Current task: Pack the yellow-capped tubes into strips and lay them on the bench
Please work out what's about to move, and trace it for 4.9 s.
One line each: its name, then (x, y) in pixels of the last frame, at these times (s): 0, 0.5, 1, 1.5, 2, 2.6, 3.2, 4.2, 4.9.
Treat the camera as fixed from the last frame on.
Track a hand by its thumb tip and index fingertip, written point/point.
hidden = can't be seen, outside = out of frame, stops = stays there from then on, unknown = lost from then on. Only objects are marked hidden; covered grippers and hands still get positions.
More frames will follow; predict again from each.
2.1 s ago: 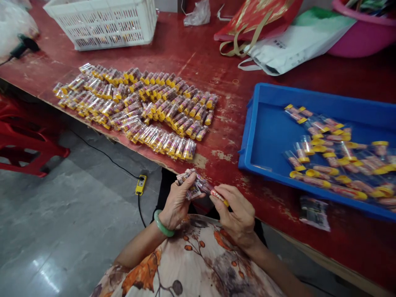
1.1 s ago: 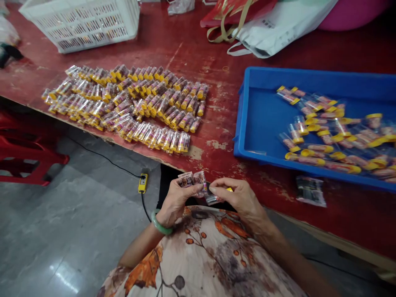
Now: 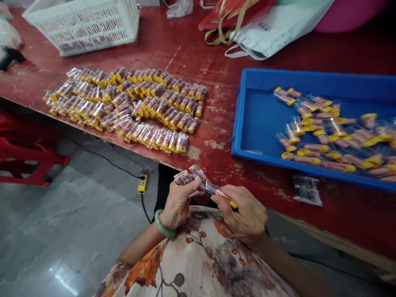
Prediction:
stack of printed plastic sleeves: (186, 180) (187, 180) (190, 182) (189, 184) (191, 187) (183, 182) (149, 176) (148, 186) (180, 185)
yellow-capped tube: (222, 196) (203, 184) (204, 180) (204, 183) (206, 184) (197, 178) (169, 151) (130, 96) hidden
yellow-capped tube: (285, 142) (285, 142) (285, 142) (285, 142) (285, 142) (285, 142) (285, 142) hidden (293, 128)
left hand: (203, 179)/(199, 177) (202, 185)/(200, 178) (208, 191)/(206, 183) (209, 190)/(208, 184) (210, 194)/(210, 188) (203, 188)/(204, 185) (160, 169)/(167, 169) (150, 180)/(156, 177) (193, 185)/(188, 180)
right hand: (214, 196)/(219, 192) (214, 199)/(210, 188) (216, 193)/(211, 187) (215, 196)/(209, 191) (215, 198)/(211, 195) (212, 191)/(207, 181) (165, 142)/(169, 139) (126, 97)/(130, 96) (279, 133)/(281, 133)

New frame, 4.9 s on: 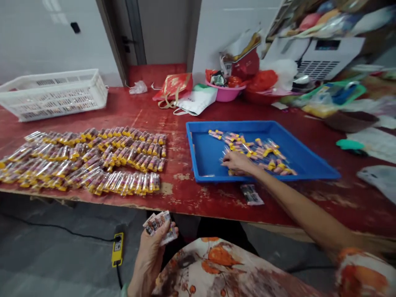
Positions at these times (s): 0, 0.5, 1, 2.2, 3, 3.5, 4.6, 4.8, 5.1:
stack of printed plastic sleeves: (160, 226) (173, 211) (190, 204) (187, 194) (185, 198) (188, 202) (168, 196) (160, 201) (166, 213)
yellow-capped tube: (226, 157) (238, 149) (216, 219) (219, 196) (200, 195) (201, 197) (175, 188) (168, 149) (165, 141)
left hand: (172, 221)/(168, 218) (185, 210)/(179, 204) (205, 203)/(200, 200) (195, 187)/(194, 189) (200, 199)/(198, 195) (204, 204)/(201, 199) (182, 196)/(182, 193) (165, 192)/(171, 194) (170, 205)/(174, 205)
right hand: (222, 161)/(224, 160) (230, 153)/(228, 152) (207, 212)/(208, 213) (220, 202)/(218, 197) (213, 206)/(207, 198) (212, 207)/(206, 204) (175, 182)/(175, 177) (167, 145)/(171, 146) (165, 135)/(168, 136)

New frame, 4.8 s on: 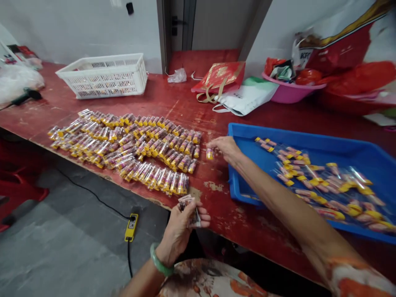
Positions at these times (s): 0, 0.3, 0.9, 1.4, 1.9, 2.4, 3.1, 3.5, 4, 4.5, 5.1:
stack of printed plastic sleeves: (189, 209) (192, 223) (196, 214) (201, 210) (196, 207) (200, 211) (202, 216) (204, 216) (203, 218) (203, 221) (198, 217)
yellow-capped tube: (210, 152) (203, 140) (207, 142) stops
yellow-capped tube: (263, 144) (263, 144) (263, 146) (243, 214) (229, 233) (228, 244) (238, 242) (243, 245) (244, 244) (240, 240) (224, 230)
left hand: (198, 201)/(202, 205) (199, 216)/(203, 216) (204, 210)/(203, 209) (214, 211)/(205, 204) (210, 207)/(204, 202) (213, 212)/(208, 207) (215, 216)/(210, 208) (215, 213)/(213, 207) (214, 213)/(211, 208) (214, 216)/(210, 209) (206, 211)/(206, 207)
right hand: (205, 144)/(208, 146) (201, 132)/(204, 133) (260, 144)/(265, 150) (251, 211)/(245, 206) (237, 235)/(233, 229) (233, 239)/(232, 243) (242, 233)/(237, 233) (253, 247)/(248, 241) (255, 247)/(251, 241) (245, 248)/(250, 242) (234, 249)/(232, 235)

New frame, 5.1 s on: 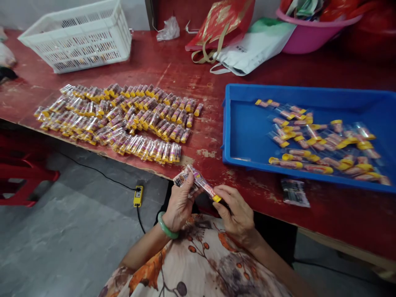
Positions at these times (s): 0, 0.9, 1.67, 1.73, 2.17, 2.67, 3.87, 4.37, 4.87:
stack of printed plastic sleeves: (185, 179) (194, 184) (195, 186) (195, 185) (193, 182) (181, 178) (206, 176) (194, 178) (198, 181)
yellow-capped tube: (207, 187) (207, 182) (208, 183) (208, 183) (206, 173) (195, 120) stops
yellow-capped tube: hidden hidden hidden hidden hidden hidden (237, 182) (232, 193) (231, 203)
left hand: (192, 173)/(194, 171) (210, 186)/(209, 184) (212, 189)/(210, 185) (212, 189)/(210, 185) (209, 184)/(210, 181) (188, 171)/(192, 171) (220, 176)/(218, 173) (203, 173)/(202, 170) (207, 175)/(203, 173)
right hand: (217, 201)/(215, 190) (209, 190)/(214, 177) (219, 196)/(212, 186) (217, 195)/(211, 187) (208, 177)/(206, 165) (195, 101)/(195, 104) (224, 184)/(231, 180) (229, 195)/(225, 190) (230, 206)/(229, 197)

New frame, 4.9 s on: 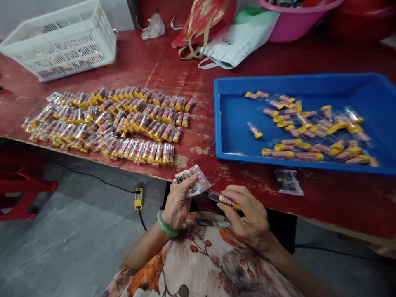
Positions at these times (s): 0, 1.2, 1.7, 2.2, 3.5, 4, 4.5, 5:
stack of printed plastic sleeves: (191, 181) (197, 178) (202, 183) (198, 185) (193, 185) (182, 175) (177, 178) (188, 176)
yellow-capped tube: (225, 200) (210, 185) (217, 187) (212, 187) (206, 184) (195, 155) (194, 134) (194, 118)
yellow-capped tube: (254, 130) (254, 130) (254, 130) (254, 130) (254, 130) (239, 131) (230, 131) (225, 131)
left hand: (199, 174)/(196, 172) (208, 176)/(203, 175) (220, 190)/(216, 182) (218, 193)/(213, 187) (212, 190)/(209, 186) (190, 168)/(194, 170) (184, 174)/(184, 172) (197, 172)/(195, 171)
right hand: (223, 203)/(221, 195) (210, 196)/(209, 193) (225, 199)/(230, 190) (220, 195)/(221, 191) (220, 197)/(216, 188) (190, 144)/(193, 140) unknown

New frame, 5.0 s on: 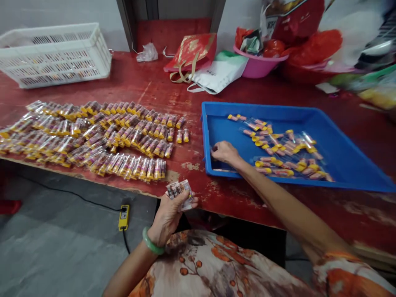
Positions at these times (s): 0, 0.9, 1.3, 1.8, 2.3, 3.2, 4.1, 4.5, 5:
stack of printed plastic sleeves: (181, 194) (175, 194) (179, 198) (176, 197) (183, 200) (186, 202) (158, 186) (165, 197) (188, 200)
yellow-capped tube: (214, 149) (212, 203) (210, 213) (197, 205) (196, 202) (197, 201) (178, 163) (176, 150) (176, 150)
left hand: (191, 190)/(188, 188) (185, 190)/(183, 186) (187, 191)/(187, 189) (188, 196)/(187, 192) (198, 201)/(196, 198) (200, 202)/(199, 200) (168, 179)/(170, 181) (174, 193)/(174, 190) (196, 196)/(198, 193)
right hand: (214, 154)/(215, 152) (208, 205)/(204, 199) (207, 216)/(206, 208) (198, 218)/(197, 206) (208, 210)/(203, 206) (207, 211)/(200, 209) (178, 159)/(182, 158) (180, 155)/(183, 155) (226, 169)/(220, 169)

